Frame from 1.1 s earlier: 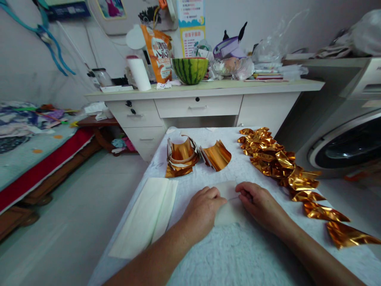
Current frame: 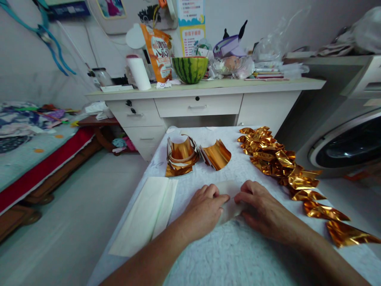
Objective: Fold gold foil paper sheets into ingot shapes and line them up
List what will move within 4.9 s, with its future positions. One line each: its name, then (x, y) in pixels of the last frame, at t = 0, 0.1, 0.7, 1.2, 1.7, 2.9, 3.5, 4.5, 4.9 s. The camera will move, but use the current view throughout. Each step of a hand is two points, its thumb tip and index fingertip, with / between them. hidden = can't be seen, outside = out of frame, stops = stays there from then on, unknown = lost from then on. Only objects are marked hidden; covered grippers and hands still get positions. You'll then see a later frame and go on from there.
gold foil paper sheet with white backing: (229, 201) (228, 201) (227, 198) (227, 197) (225, 196) (223, 195) stops
left hand: (221, 211)/(231, 202) (221, 210)/(232, 201) (216, 205)/(228, 200) (224, 197)/(222, 200) (216, 203)/(218, 206) (213, 201)/(212, 190) (213, 201)/(210, 191) (210, 199)/(212, 184) (209, 197)/(212, 184)
right hand: (248, 213)/(236, 208) (248, 214)/(235, 208) (237, 203)/(232, 206) (232, 197)/(232, 202) (234, 194)/(234, 199) (234, 192)/(236, 196) stops

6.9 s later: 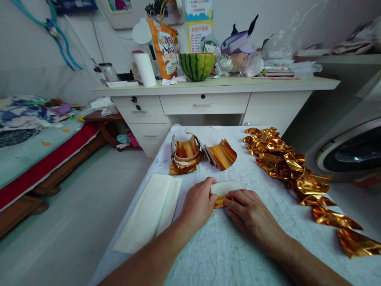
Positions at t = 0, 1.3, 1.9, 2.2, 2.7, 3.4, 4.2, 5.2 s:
left hand: (212, 196)/(217, 185) (213, 200)/(216, 199) (213, 201)/(213, 197) (213, 200)/(213, 199) (213, 199)/(213, 200) (212, 200)/(213, 199) (212, 200)/(214, 193) (214, 198)/(216, 198)

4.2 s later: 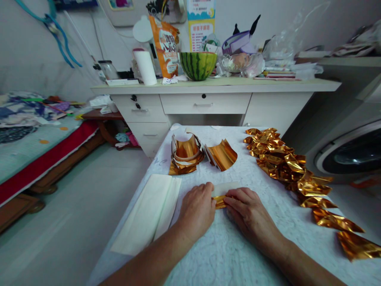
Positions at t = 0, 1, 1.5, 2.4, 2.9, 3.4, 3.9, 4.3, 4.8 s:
gold foil paper sheet with white backing: (222, 196) (222, 196) (223, 195) (226, 196) (227, 196) (228, 196) (227, 197) (230, 195) (225, 198)
left hand: (212, 201)/(214, 194) (214, 199)/(216, 199) (220, 222)/(226, 206) (216, 227)/(221, 214) (215, 227)/(221, 215) (222, 216)/(224, 213) (219, 207)/(222, 207) (211, 198)/(219, 201) (212, 202)/(222, 196)
right hand: (228, 206)/(220, 203) (228, 205)/(221, 204) (230, 207)/(221, 203) (239, 228)/(228, 209) (253, 224)/(244, 205) (245, 204)/(239, 203) (243, 202)/(232, 200) (245, 196)/(240, 199) (232, 211)/(230, 214)

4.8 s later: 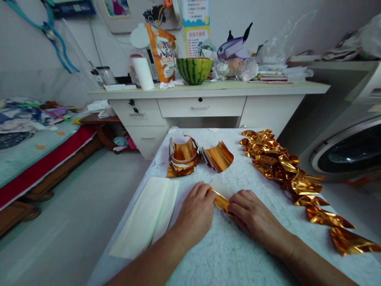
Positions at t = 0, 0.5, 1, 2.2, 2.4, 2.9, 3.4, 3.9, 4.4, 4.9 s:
left hand: (210, 203)/(219, 197) (226, 217)/(227, 213) (223, 210)/(225, 214) (220, 205)/(223, 210) (220, 206)/(223, 211) (220, 206)/(227, 205) (223, 206)/(231, 203) (221, 208)/(231, 203) (223, 206)/(230, 204) (213, 196)/(212, 189)
right hand: (229, 212)/(228, 215) (232, 211)/(231, 213) (234, 209)/(235, 212) (232, 203)/(234, 209) (232, 203)/(234, 209) (232, 203)/(234, 208) (228, 203)/(233, 199) (234, 203)/(233, 193) (234, 202)/(236, 192) (233, 205)/(233, 196)

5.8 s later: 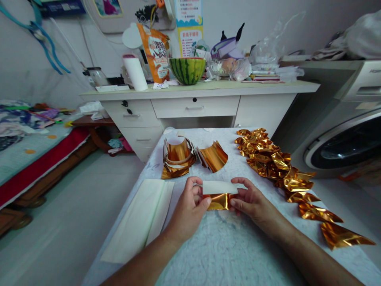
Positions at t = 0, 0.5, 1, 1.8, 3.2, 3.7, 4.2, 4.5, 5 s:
left hand: (211, 198)/(203, 185) (208, 207)/(219, 191) (222, 215)/(224, 218) (222, 220)/(218, 219) (211, 209)/(212, 212) (210, 209)/(212, 212) (209, 211)/(210, 209) stops
right hand: (230, 198)/(233, 183) (235, 189)/(244, 181) (232, 193)/(234, 179) (229, 218)/(225, 216) (224, 209)/(224, 214) (223, 209)/(224, 213) (223, 208)/(222, 211) (218, 209)/(220, 211) (227, 210)/(212, 188)

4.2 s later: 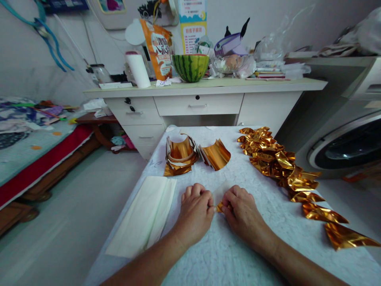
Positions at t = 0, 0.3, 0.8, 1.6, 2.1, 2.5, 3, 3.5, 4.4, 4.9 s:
gold foil paper sheet with white backing: (220, 200) (219, 200) (220, 200) (223, 197) (225, 198) (224, 196) (227, 192) (222, 193) (219, 194) (218, 198)
left hand: (211, 208)/(212, 207) (210, 208)/(212, 207) (209, 209)/(212, 206) (214, 213)/(213, 197) (219, 213)/(215, 197) (218, 210)/(219, 190) (219, 198)/(215, 185) (212, 192)/(211, 189) (213, 200)/(214, 188) (212, 203)/(218, 189)
right hand: (225, 205)/(224, 209) (220, 207)/(222, 209) (229, 208)/(214, 186) (240, 190)/(234, 182) (236, 193)/(235, 188) (233, 192)/(235, 186) (234, 195)/(240, 195) (228, 204)/(230, 193) (236, 212)/(226, 194) (235, 217)/(226, 221)

